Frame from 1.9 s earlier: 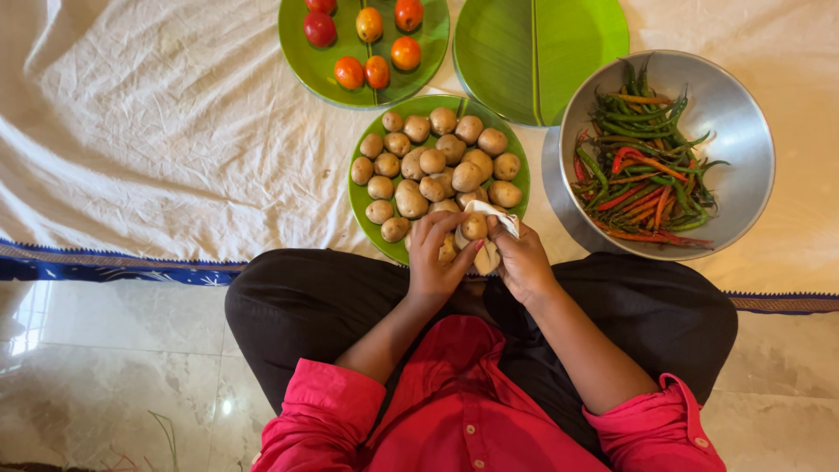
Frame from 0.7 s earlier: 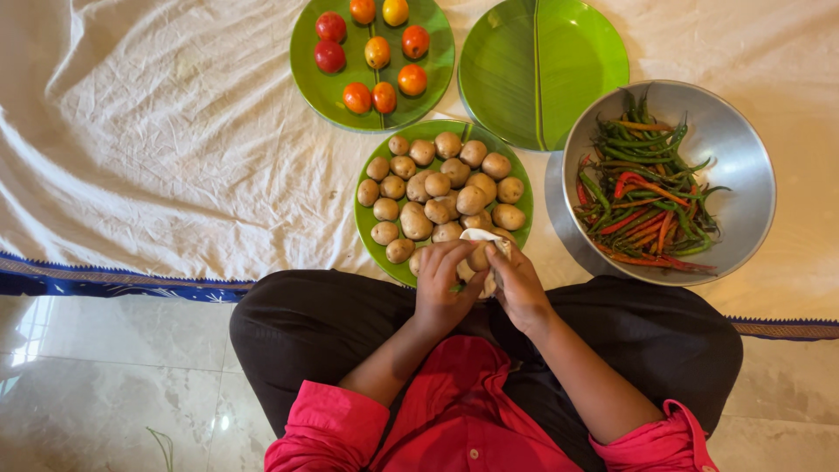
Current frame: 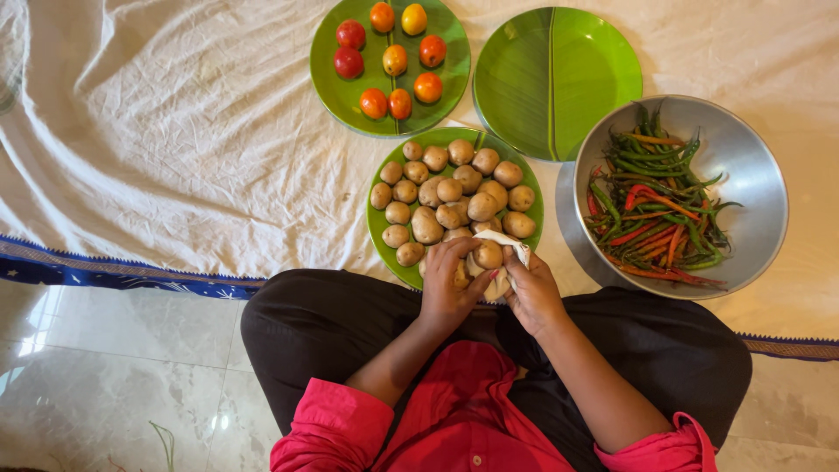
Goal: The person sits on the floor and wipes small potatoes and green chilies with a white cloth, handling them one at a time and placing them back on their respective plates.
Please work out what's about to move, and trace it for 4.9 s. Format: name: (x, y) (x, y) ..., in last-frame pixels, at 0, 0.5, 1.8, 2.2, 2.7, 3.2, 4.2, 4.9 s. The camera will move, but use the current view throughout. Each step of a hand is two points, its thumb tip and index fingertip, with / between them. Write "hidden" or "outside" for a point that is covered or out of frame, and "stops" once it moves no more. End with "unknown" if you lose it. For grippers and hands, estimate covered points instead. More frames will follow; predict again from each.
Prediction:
left hand: (493, 272)/(477, 240) (489, 285)/(493, 250) (494, 288)/(496, 251) (497, 276)/(483, 241) (488, 286)/(496, 255) (494, 286)/(489, 252) (490, 276)/(482, 240) (486, 282)/(484, 256)
right hand: (511, 248)/(495, 244) (503, 257)/(490, 247) (505, 262)/(497, 244) (517, 254)/(500, 250) (514, 257)/(498, 248) (529, 246)/(505, 246) (518, 249)/(498, 243) (490, 267)/(487, 244)

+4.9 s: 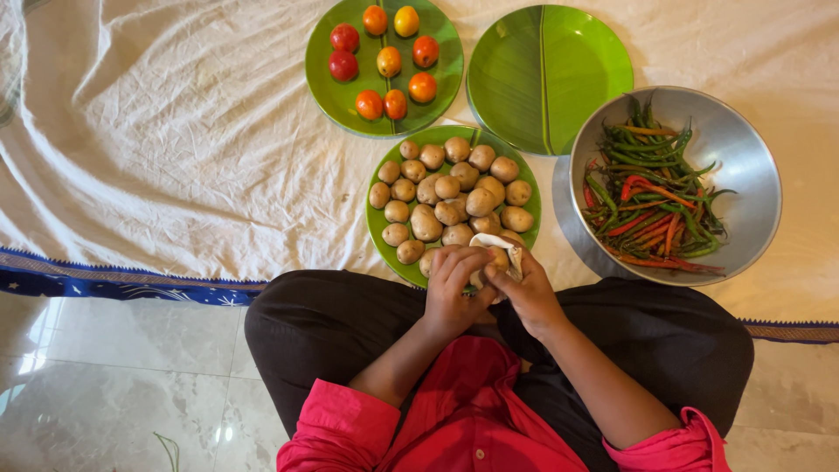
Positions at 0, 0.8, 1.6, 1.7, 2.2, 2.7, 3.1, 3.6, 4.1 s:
white cloth: (501, 248) (513, 253) (501, 214) (499, 212) (493, 185) (542, 193) (560, 199) (731, 239) (803, 268)
small potato: (494, 261) (481, 261) (446, 224) (448, 225) (459, 223) (464, 221) (478, 210) (477, 199) (477, 199)
left hand: (491, 278)/(488, 252) (496, 276)/(482, 246) (460, 239)/(434, 210) (464, 238)/(434, 209) (466, 238)/(447, 209) (474, 232)/(460, 205) (487, 224)/(477, 206) (483, 225)/(470, 202) (492, 232)/(489, 214)
right hand: (494, 264)/(490, 241) (504, 254)/(498, 251) (485, 226)/(499, 181) (483, 225)/(493, 183) (474, 195)/(489, 162) (523, 195)/(538, 174) (541, 199)/(555, 179) (737, 238)/(739, 216) outside

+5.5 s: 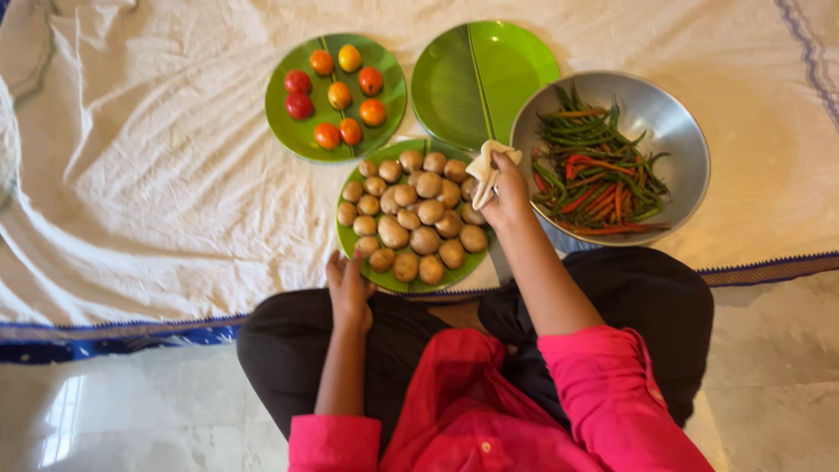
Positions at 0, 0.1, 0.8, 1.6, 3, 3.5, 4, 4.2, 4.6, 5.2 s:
white cloth: (486, 170) (481, 152) (493, 141) (614, 161) (631, 170) (525, 214) (486, 225) (490, 223) (527, 211) (528, 215)
green plate of potatoes: (416, 216) (416, 216) (416, 216) (429, 182) (464, 68) (471, 62) stops
green leaf-pattern plate: (484, 85) (484, 85) (478, 74) (542, 41) (601, 48) (447, 162) (412, 198) (404, 199) (412, 191) (412, 191)
steel bowl of chilies: (610, 157) (610, 157) (610, 157) (610, 157) (610, 157) (610, 157) (610, 157) (610, 157) (617, 145) (590, 158)
left hand: (356, 254)/(340, 249) (358, 256)/(343, 251) (366, 253)/(347, 246) (381, 225)/(359, 217) (461, 135)/(422, 118) (496, 221)/(484, 191) (496, 280)/(490, 256) (480, 281)/(481, 257) (473, 320)/(484, 293) (470, 312)/(477, 304)
right hand: (494, 146)/(485, 148) (493, 127)/(485, 127) (494, 116)/(489, 127) (627, 121)/(625, 120) (644, 138)/(641, 143) (518, 192)/(519, 193) (478, 215)/(477, 213) (487, 222)/(490, 205) (523, 217)/(546, 191) (523, 217)/(530, 196)

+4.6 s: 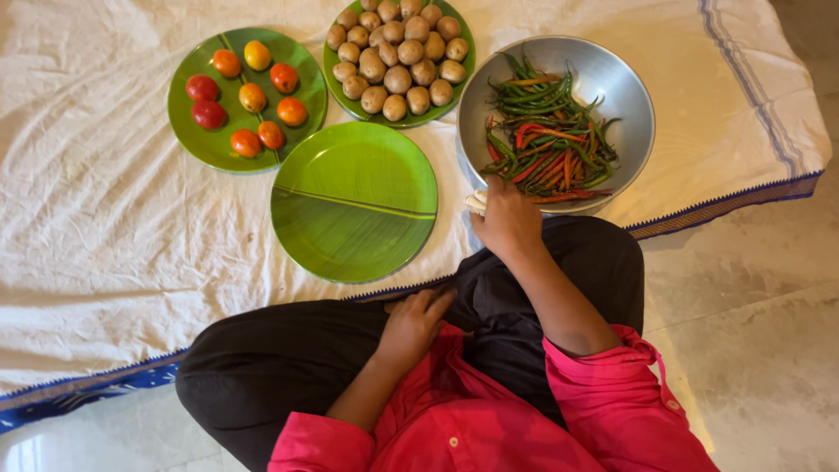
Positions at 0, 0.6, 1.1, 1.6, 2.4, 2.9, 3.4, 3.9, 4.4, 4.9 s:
white cloth: (477, 203) (479, 209) (471, 157) (492, 172) (395, 265) (408, 259) (409, 236) (415, 262) (443, 234) (491, 210)
steel bowl of chilies: (556, 125) (534, 144) stops
long green chili: hidden hidden hidden hidden (384, 221) (357, 212) (426, 239) (418, 244) (433, 265) (462, 249)
left hand: (439, 322)/(447, 293) (435, 315)/(442, 305) (382, 270)/(386, 251) (359, 248)/(361, 223) (396, 268)/(405, 258) (357, 249)/(380, 246) (399, 267)/(422, 276) (407, 270)/(415, 279) (424, 287)/(412, 300) (431, 289)/(430, 298)
right hand: (475, 210)/(494, 181) (474, 212)/(478, 189) (475, 170)/(474, 148) (486, 172)/(476, 142) (387, 263)/(373, 253) (402, 256)/(387, 240) (412, 229)/(403, 224) (431, 226)/(406, 247) (460, 188)/(439, 230) (519, 161)/(492, 213)

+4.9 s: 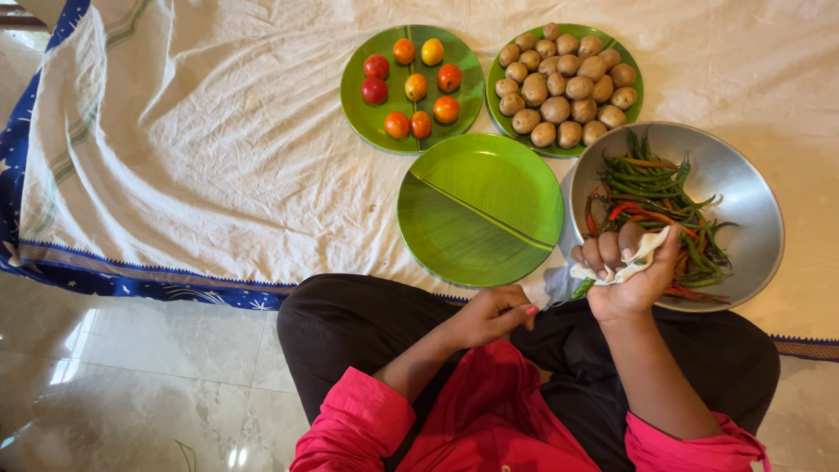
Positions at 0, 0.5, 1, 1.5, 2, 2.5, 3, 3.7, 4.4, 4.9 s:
white cloth: (627, 262) (565, 282) (635, 262) (575, 252) (512, 281) (522, 278) (554, 272) (579, 261) (526, 274) (518, 281)
long green chili: (581, 288) (542, 303) (562, 291) (511, 254) (518, 262) (525, 260) (535, 271) (543, 268) (490, 240) (524, 249)
left hand: (535, 315)/(529, 322) (536, 317)/(530, 313) (529, 315)/(529, 309) (502, 273)/(512, 270) (504, 278)/(509, 276) (507, 279)/(512, 277) (522, 298)/(524, 295) (522, 301)/(519, 298) (503, 284)/(494, 273) (500, 290)/(495, 277)
right hand: (675, 226)/(627, 265) (598, 249)/(562, 282) (684, 230)/(634, 269) (603, 235)/(569, 233) (516, 275)/(493, 256) (511, 273)/(507, 263) (552, 252)/(536, 257) (580, 240)/(563, 244) (529, 267)/(524, 245) (510, 277)/(504, 266)

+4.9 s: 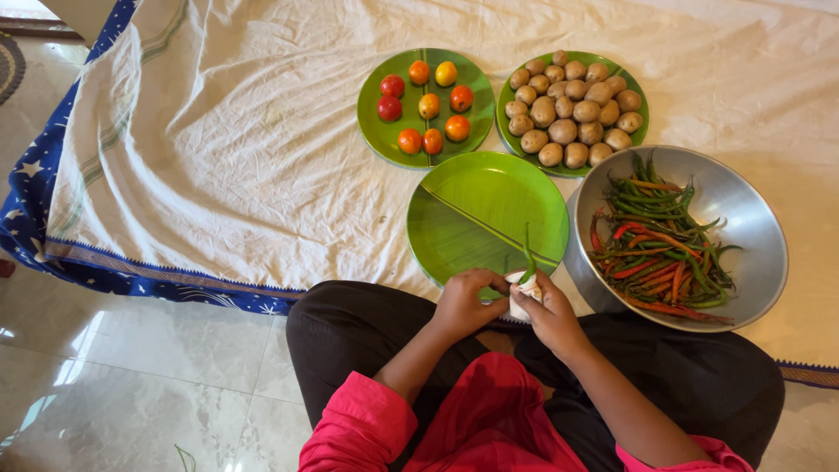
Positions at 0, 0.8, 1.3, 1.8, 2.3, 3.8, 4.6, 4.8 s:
white cloth: (523, 294) (538, 290) (553, 279) (526, 290) (537, 290) (632, 247) (733, 237) (715, 234)
long green chili: (530, 262) (533, 270) (501, 226) (538, 261) (548, 277) (460, 241) stops
left hand: (505, 302)/(501, 289) (468, 265)/(467, 259) (453, 247)/(449, 242) (503, 298)/(504, 288) (498, 289)/(499, 280) (414, 243)/(417, 237) (419, 249)/(430, 233) (421, 249)/(433, 236)
right hand: (515, 290)/(510, 279) (528, 280)/(520, 274) (554, 264)/(544, 261) (512, 287)/(510, 276) (519, 289)/(519, 282) (631, 255)/(634, 227) (717, 239)/(741, 221) (700, 233)/(721, 221)

